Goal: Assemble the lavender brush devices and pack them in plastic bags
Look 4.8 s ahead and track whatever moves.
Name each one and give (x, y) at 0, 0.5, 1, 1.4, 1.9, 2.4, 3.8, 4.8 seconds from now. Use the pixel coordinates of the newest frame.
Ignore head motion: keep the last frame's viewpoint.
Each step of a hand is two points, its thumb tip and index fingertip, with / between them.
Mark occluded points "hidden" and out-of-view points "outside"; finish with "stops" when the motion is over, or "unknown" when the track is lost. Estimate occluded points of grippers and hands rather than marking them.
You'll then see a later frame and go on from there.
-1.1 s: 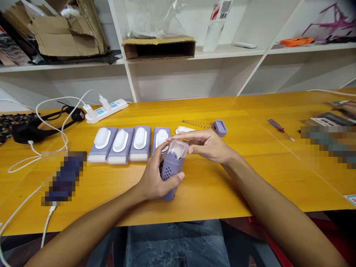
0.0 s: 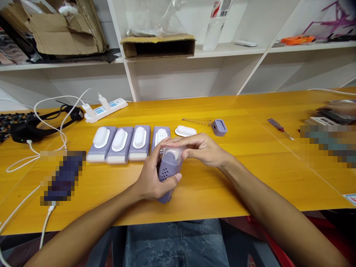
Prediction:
lavender brush body with slots: (169, 174) (167, 171) (163, 169) (166, 172) (166, 172) (169, 171) (164, 165) (181, 185)
clear plastic cap: (172, 154) (169, 149) (166, 144) (169, 147) (170, 147) (172, 147) (165, 139) (193, 165)
metal coil spring: (197, 122) (197, 122) (197, 122) (195, 124) (205, 114) (209, 116) (198, 129) (196, 131)
left hand: (181, 175)/(175, 141) (179, 169)/(166, 131) (174, 166)/(165, 140) (177, 168)/(169, 142) (177, 168)/(171, 143) (178, 166)/(171, 140) (166, 148)/(176, 149) (185, 172)/(187, 173)
right hand: (181, 159)/(167, 146) (174, 154)/(165, 140) (191, 118)/(191, 127) (201, 128)/(199, 127) (207, 116)/(206, 111) (211, 110)/(217, 100) (198, 134)/(191, 126) (200, 135)/(191, 126)

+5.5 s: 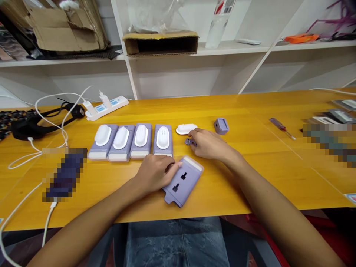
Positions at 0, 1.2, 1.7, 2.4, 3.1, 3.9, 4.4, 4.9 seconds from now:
metal coil spring: hidden (188, 153) (187, 149) (183, 142) (183, 145) (184, 148) (183, 146) (183, 146)
small lavender oval plate: (191, 142) (174, 143) (167, 137) (167, 143) (166, 145) (163, 141) stops
left hand: (180, 164)/(175, 168) (172, 142)/(171, 151) (164, 137)/(161, 145) (165, 138)/(155, 151) (167, 142)/(157, 151) (166, 139)/(166, 138) (174, 152)/(172, 146) (170, 152)/(175, 152)
right hand: (193, 144)/(190, 140) (176, 148)/(173, 150) (176, 147)/(171, 138) (177, 147)/(176, 141) (173, 152)/(174, 142) (174, 152)/(176, 147) (176, 147)/(177, 143) (176, 145)/(178, 143)

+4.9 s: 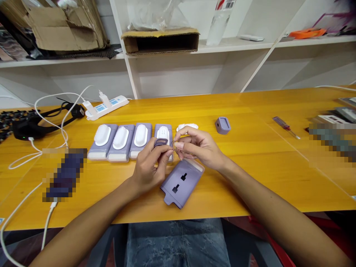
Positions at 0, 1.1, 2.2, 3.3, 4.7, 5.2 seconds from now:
right hand: (176, 146)/(178, 143) (167, 153)/(172, 145) (175, 147)/(173, 149) (172, 152)/(168, 143) (174, 153)/(169, 150) (174, 152)/(169, 149)

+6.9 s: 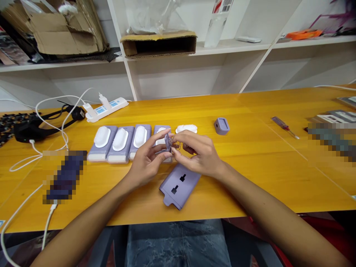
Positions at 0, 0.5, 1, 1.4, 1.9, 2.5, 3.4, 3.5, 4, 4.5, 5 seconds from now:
left hand: (171, 155)/(172, 130) (171, 153)/(172, 133) (170, 154)/(172, 136) (169, 153)/(171, 131) (169, 153)/(171, 134) (170, 153)/(171, 133) (170, 152)/(171, 135) (171, 153)/(171, 135) (170, 153)/(171, 135) (170, 153)/(173, 135) (170, 153)/(174, 137)
right hand: (174, 149)/(169, 144) (174, 150)/(168, 145) (174, 151)/(169, 147) (174, 151)/(169, 149) (174, 152)/(170, 149) (173, 150)/(171, 147) (172, 149)/(170, 145) (172, 149)/(170, 145) (173, 150)/(169, 145) (173, 151)/(171, 149) (171, 152)/(172, 152)

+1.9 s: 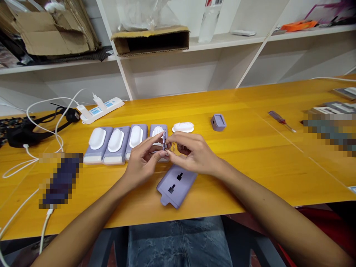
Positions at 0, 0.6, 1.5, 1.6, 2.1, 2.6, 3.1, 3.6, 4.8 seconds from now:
left hand: (165, 152)/(166, 134) (166, 152)/(166, 133) (166, 152)/(166, 134) (166, 152)/(166, 134) (166, 152)/(165, 134) (165, 152)/(168, 134) (166, 152)/(169, 137) (168, 150)/(171, 143) (169, 153)/(170, 158)

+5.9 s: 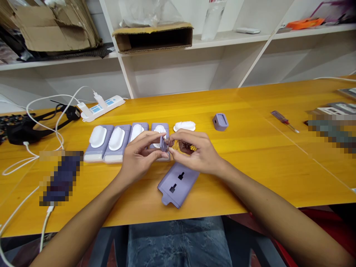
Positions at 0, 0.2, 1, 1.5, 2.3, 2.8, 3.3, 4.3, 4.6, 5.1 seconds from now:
left hand: (168, 153)/(166, 134) (167, 153)/(168, 137) (165, 151)/(167, 136) (170, 157)/(170, 136) (170, 156)/(169, 136) (172, 162)/(169, 134) stops

